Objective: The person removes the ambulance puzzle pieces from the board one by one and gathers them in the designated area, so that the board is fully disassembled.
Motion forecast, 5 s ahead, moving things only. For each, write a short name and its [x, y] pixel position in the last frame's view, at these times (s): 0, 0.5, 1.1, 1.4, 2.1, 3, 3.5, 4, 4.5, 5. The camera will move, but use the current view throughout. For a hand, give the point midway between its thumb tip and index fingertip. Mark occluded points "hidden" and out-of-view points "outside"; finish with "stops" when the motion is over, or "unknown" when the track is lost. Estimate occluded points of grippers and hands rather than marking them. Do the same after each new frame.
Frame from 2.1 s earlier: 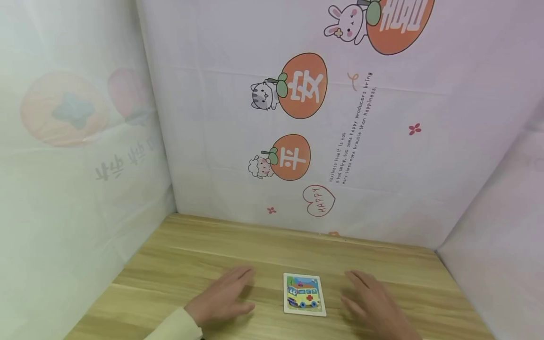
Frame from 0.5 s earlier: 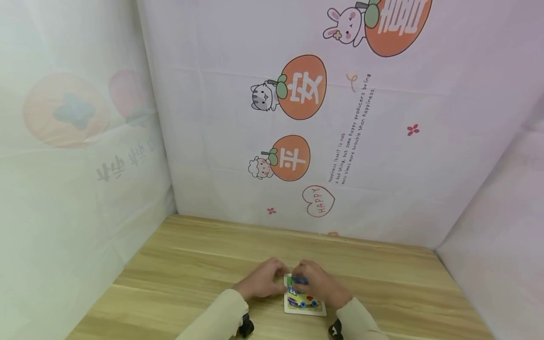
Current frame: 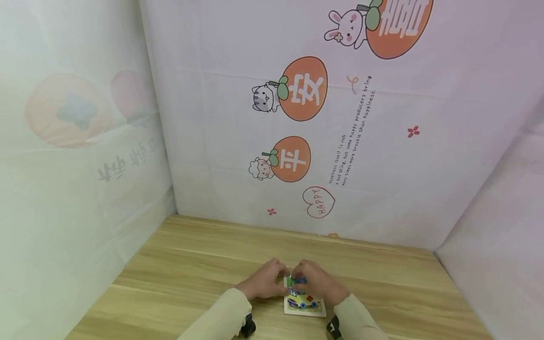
green corner puzzle piece: [291, 282] [291, 281] [292, 282] [292, 282] [297, 273] [334, 260] stops
right hand: [298, 285] [301, 285] [301, 284] [302, 281] [304, 268] [341, 257] [343, 261] [344, 260] [328, 270] [309, 285]

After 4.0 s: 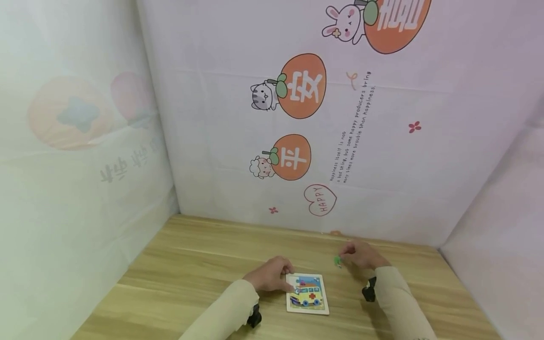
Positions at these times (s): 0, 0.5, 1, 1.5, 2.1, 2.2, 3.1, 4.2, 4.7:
blue puzzle piece with red spot: [304, 281] [304, 281] [303, 280] [303, 280] [304, 280] [303, 280] [303, 280] [355, 265] [358, 263]
right hand: [346, 258] [330, 268] [311, 282] [312, 284] [313, 284] [313, 284] [312, 276] [363, 263] [366, 260]

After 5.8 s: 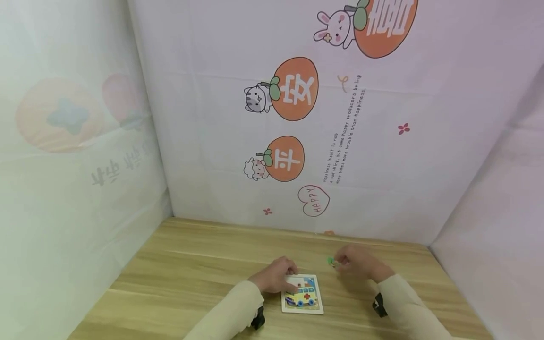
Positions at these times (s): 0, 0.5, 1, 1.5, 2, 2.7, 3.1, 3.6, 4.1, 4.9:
light blue corner puzzle piece: [310, 282] [310, 282] [310, 283] [310, 282] [310, 282] [310, 280] [314, 278] [345, 269] [374, 263] [371, 264]
right hand: [343, 268] [319, 280] [316, 285] [317, 287] [317, 286] [318, 278] [320, 275] [350, 264] [376, 259] [377, 261]

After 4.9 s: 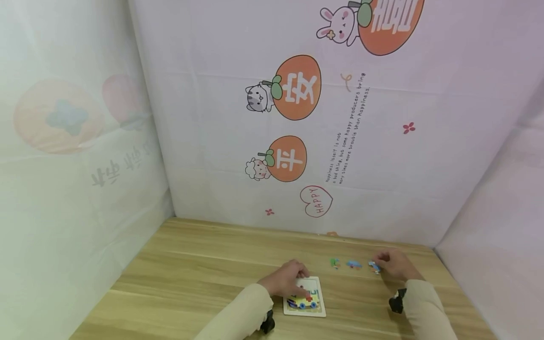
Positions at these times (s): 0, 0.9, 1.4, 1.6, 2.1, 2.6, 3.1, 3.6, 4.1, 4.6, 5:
ambulance windshield puzzle piece: hidden hidden [291, 292] [291, 292] [291, 292] [292, 292] [295, 289] [321, 287] [340, 281] stops
left hand: [315, 287] [302, 285] [296, 294] stops
right hand: [381, 262] [332, 267] [302, 291] [301, 295] [300, 296] [301, 296] [303, 288] [329, 284] [349, 276] stops

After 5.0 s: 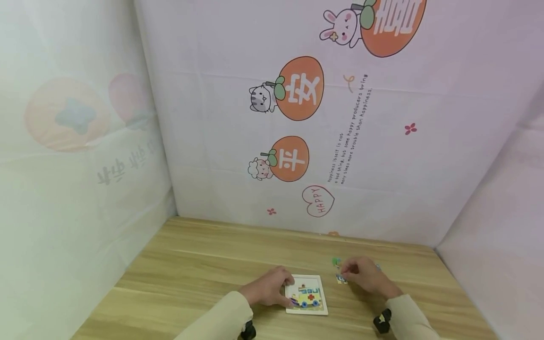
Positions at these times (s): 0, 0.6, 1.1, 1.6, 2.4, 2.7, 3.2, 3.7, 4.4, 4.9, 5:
yellow center puzzle piece: [304, 294] [304, 294] [304, 294] [303, 293] [301, 293] [300, 293] [301, 294] [311, 292] [358, 276] [360, 280] [360, 280]
left hand: [299, 294] [304, 295] [310, 296] stops
right hand: [348, 276] [324, 284] [313, 296] [312, 296] [308, 291] [306, 292] [307, 295] [319, 283] [363, 268] [366, 274] [366, 274]

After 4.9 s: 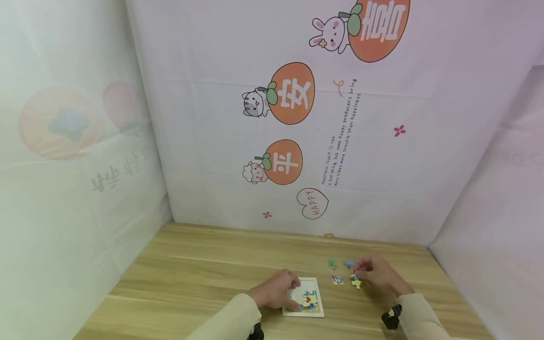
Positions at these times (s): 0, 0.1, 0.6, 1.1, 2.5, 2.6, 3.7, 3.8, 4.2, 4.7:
ambulance rear puzzle piece: [312, 297] [312, 297] [312, 297] [312, 297] [310, 295] [311, 295] [338, 291] [344, 292] [373, 286] [378, 282]
left hand: [306, 297] [306, 297] [306, 298] [307, 298] [313, 298] stops
right hand: [361, 274] [361, 274] [359, 276] [357, 275] [317, 297] [317, 297] [344, 288] [350, 288] [379, 284] [387, 280]

